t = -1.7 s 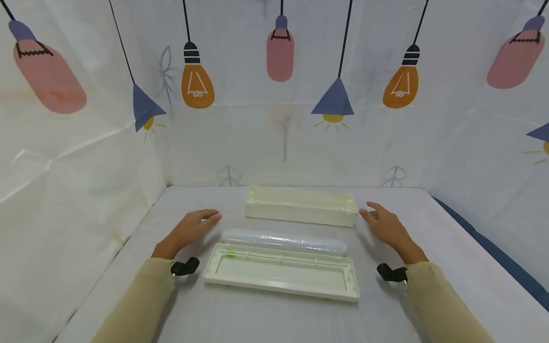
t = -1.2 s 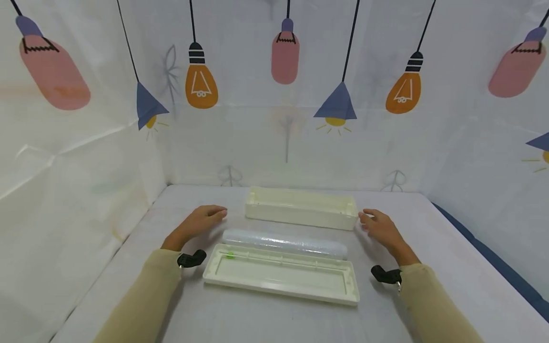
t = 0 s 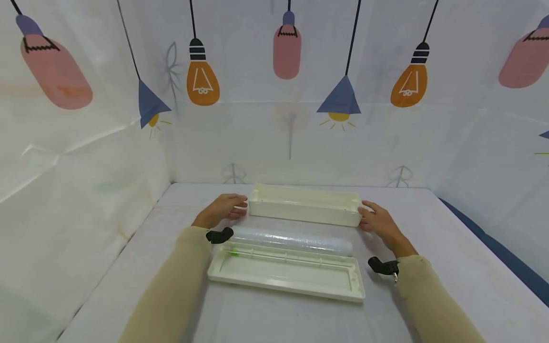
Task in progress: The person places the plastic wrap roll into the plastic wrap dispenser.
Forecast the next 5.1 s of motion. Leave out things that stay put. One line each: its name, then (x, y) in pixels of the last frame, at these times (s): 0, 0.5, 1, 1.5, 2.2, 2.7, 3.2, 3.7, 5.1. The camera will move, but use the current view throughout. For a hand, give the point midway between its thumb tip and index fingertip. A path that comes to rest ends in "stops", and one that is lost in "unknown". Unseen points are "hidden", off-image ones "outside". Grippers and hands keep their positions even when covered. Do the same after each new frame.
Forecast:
cream plastic dispenser box base: (305, 206) (305, 206) (305, 206) (300, 205) (294, 209) (288, 211) stops
left hand: (245, 201) (250, 200) (249, 200) (244, 200) (236, 203) (229, 207) (225, 211) (226, 213) (224, 230)
right hand: (364, 206) (364, 207) (360, 208) (356, 208) (351, 210) (346, 211) (344, 212) (346, 215) (350, 238)

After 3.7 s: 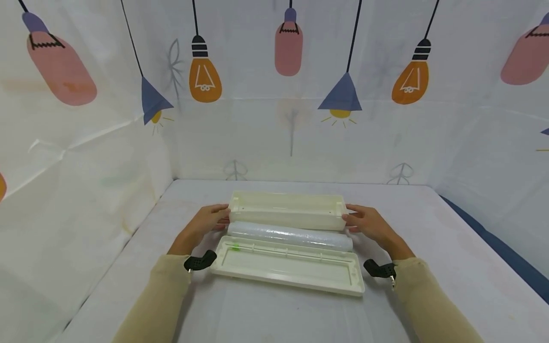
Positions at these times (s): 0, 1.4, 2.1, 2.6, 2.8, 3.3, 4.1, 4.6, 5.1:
roll of clear plastic wrap: (290, 235) (289, 236) (289, 237) (289, 236) (289, 236) (290, 236) (288, 229) (289, 225) (290, 223)
left hand: (228, 209) (226, 226) (227, 227) (229, 228) (229, 228) (228, 233) (227, 224) stops
right hand: (346, 212) (350, 235) (350, 242) (351, 243) (351, 243) (350, 243) (351, 234) (353, 229) (354, 226)

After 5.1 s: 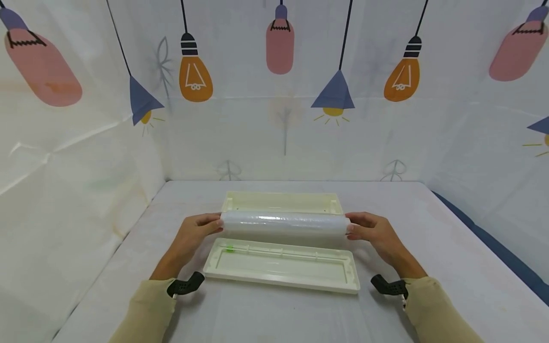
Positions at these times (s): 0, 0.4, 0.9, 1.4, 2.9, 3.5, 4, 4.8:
roll of clear plastic wrap: (285, 223) (285, 219) (289, 213) (289, 205) (285, 196) (282, 194) (282, 195) (281, 200)
left hand: (222, 223) (221, 218) (227, 211) (227, 202) (228, 193) stops
right hand: (349, 224) (350, 219) (355, 212) (352, 205) (342, 195) (338, 195) stops

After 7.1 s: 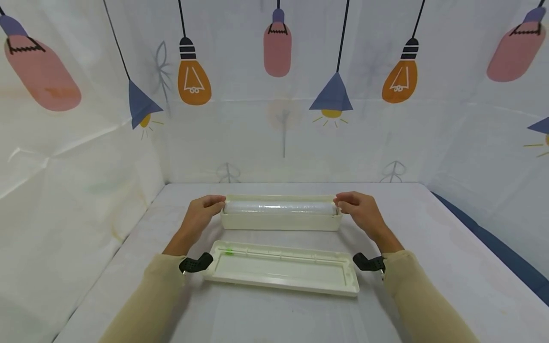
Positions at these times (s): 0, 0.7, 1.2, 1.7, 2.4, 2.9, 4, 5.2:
cream dispenser lid with green label: (280, 268) (280, 268) (280, 268) (280, 268) (280, 267) (281, 263) (280, 247) (284, 223)
left hand: (222, 202) (213, 216) (214, 226) (218, 238) (221, 245) (220, 240) (218, 220) (215, 213)
right hand: (339, 200) (349, 216) (348, 230) (348, 243) (345, 258) (346, 249) (346, 236) (353, 225)

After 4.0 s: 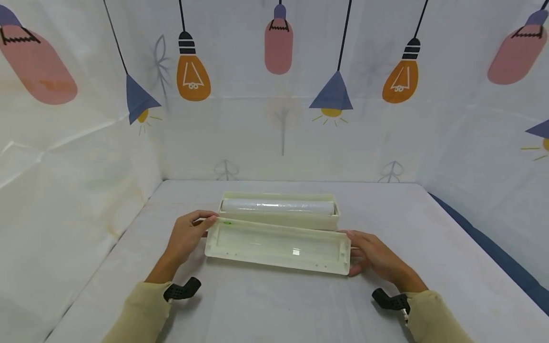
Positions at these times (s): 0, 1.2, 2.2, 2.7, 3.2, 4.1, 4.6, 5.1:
cream dispenser lid with green label: (278, 246) (282, 222) (282, 215) (282, 210) (281, 208) (284, 204) stops
left hand: (216, 218) (213, 211) (211, 208) (212, 205) (212, 203) (217, 203) stops
right hand: (344, 236) (351, 225) (354, 217) (353, 213) (350, 210) (354, 205) (351, 206) (347, 207)

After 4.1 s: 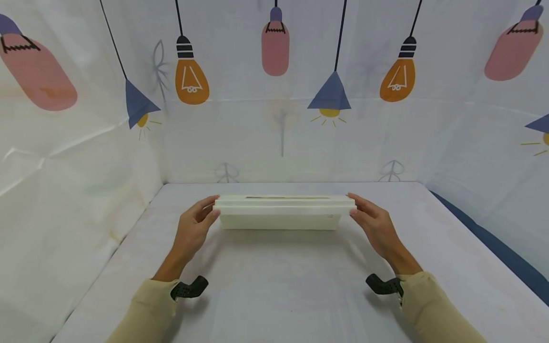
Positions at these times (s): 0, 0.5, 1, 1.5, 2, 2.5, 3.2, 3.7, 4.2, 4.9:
right hand: (353, 204) (350, 205) (347, 207) (344, 208) (341, 208) (337, 209) (338, 210) stops

